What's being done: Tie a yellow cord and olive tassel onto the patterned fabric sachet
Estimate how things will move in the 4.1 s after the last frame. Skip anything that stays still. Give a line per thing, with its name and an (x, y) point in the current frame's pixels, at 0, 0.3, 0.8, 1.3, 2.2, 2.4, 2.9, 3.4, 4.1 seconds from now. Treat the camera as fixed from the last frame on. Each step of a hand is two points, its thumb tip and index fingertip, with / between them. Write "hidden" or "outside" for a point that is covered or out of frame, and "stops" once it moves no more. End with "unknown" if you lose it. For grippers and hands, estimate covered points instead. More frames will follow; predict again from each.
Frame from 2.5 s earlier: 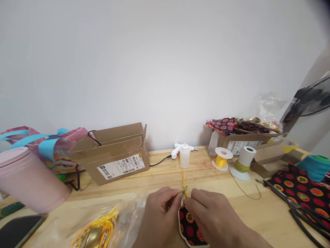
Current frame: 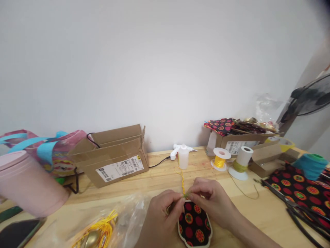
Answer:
olive green tassel: (185, 197) (183, 195) (187, 200) (188, 205) (187, 198) (185, 196) (188, 202) (191, 207) (188, 204)
left hand: (183, 199)/(188, 207) (182, 197)/(186, 205) (188, 202)/(191, 212) (188, 201)/(188, 216) (188, 197)/(190, 205) (186, 195)/(187, 202) (187, 200)/(189, 211) (191, 204)/(193, 212) (192, 203)/(195, 211)
right hand: (187, 193)/(186, 201) (191, 198)/(185, 205) (190, 194)/(188, 200) (191, 198)/(187, 202) (195, 197)/(192, 202) (195, 200)/(192, 202) (190, 198)/(190, 204) (191, 206)/(192, 208) (195, 200)/(191, 205)

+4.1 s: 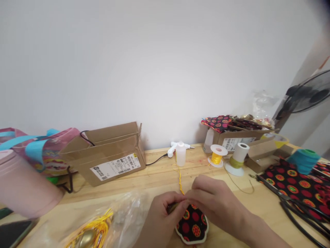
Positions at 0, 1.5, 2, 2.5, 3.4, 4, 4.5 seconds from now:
olive green tassel: (185, 200) (184, 193) (182, 191) (185, 195) (188, 198) (185, 195) (181, 192)
black scissors: (288, 203) (288, 203) (288, 204) (269, 208) (218, 219) (242, 198) (241, 192)
right hand: (191, 196)/(188, 202) (196, 199)/(192, 201) (308, 214)/(299, 204) unknown

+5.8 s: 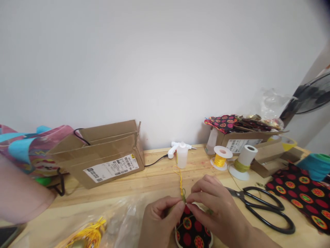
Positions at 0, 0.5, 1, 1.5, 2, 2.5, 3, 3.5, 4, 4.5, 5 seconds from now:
olive green tassel: (184, 199) (185, 201) (185, 200) (189, 204) (187, 203) (187, 201) (189, 205) (187, 204) (188, 204) (191, 209) (191, 209)
left hand: (185, 204)/(186, 208) (186, 205)/(190, 203) (185, 203)/(187, 207) (190, 205)/(190, 217) (187, 205)/(186, 218) (188, 203)/(189, 216) (190, 206)/(187, 225) (187, 206)/(182, 226) (189, 205)/(186, 222) (190, 208)/(184, 230) (190, 209)/(183, 230)
right hand: (191, 201)/(187, 204) (191, 201)/(189, 207) (193, 202)/(189, 205) (197, 205)/(195, 210) (195, 205)/(191, 210) (194, 201)/(191, 207) (194, 208)/(195, 213) (194, 207)/(194, 210) (196, 206)/(196, 210) (200, 210)/(196, 216) (199, 211)/(197, 216)

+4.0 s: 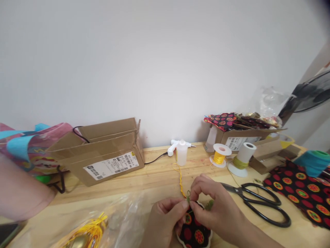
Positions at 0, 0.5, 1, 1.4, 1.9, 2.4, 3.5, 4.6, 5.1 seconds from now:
olive green tassel: (188, 200) (191, 204) (191, 204) (189, 203) (189, 201) (189, 203) (192, 208) (188, 201) (192, 205)
left hand: (188, 200)/(186, 217) (190, 204)/(183, 225) (189, 204)/(183, 225) (188, 203)/(183, 220) (188, 202)/(184, 221) (187, 203)/(188, 212) (189, 207)/(190, 220) (187, 199)/(185, 214) (194, 204)/(195, 209)
right hand: (196, 201)/(195, 205) (199, 206)/(196, 211) (198, 206)/(197, 211) (196, 205)/(195, 207) (197, 199)/(193, 205) (207, 197)/(204, 200) (200, 204)/(197, 211) (196, 203)/(191, 202) (195, 199)/(194, 204)

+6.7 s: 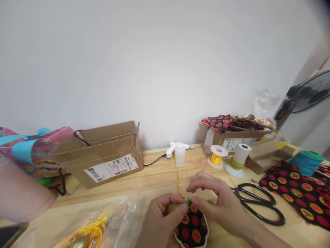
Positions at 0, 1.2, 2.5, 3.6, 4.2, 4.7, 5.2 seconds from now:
left hand: (189, 204)/(186, 206) (183, 203)/(181, 211) (187, 203)/(183, 208) (187, 203)/(185, 207) (188, 201)/(186, 207) (188, 202)/(184, 208) (187, 201)/(182, 210)
right hand: (193, 197)/(190, 196) (192, 193)/(192, 199) (192, 200)/(190, 208) (192, 203)/(191, 209) (189, 202)/(189, 207) (193, 203)/(192, 208) (190, 204)/(191, 207)

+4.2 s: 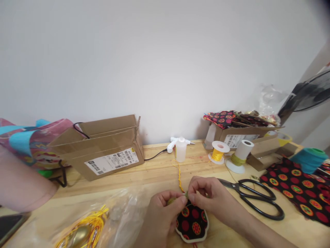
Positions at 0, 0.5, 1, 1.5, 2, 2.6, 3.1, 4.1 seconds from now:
olive green tassel: (185, 197) (185, 197) (185, 197) (186, 197) (185, 198) (186, 198) (186, 196) (185, 207)
left hand: (189, 194)/(186, 201) (189, 195)/(184, 201) (188, 194)/(183, 203) (189, 194)/(184, 202) (190, 195)/(184, 202) (188, 198)/(184, 200) (186, 197)/(181, 204) (180, 206)/(176, 215)
right hand: (189, 196)/(190, 201) (194, 197)/(193, 201) (190, 198)/(191, 201) (192, 194)/(192, 201) (191, 194)/(193, 200) (194, 197)/(195, 204) (197, 212)/(209, 224) (200, 212)/(199, 218)

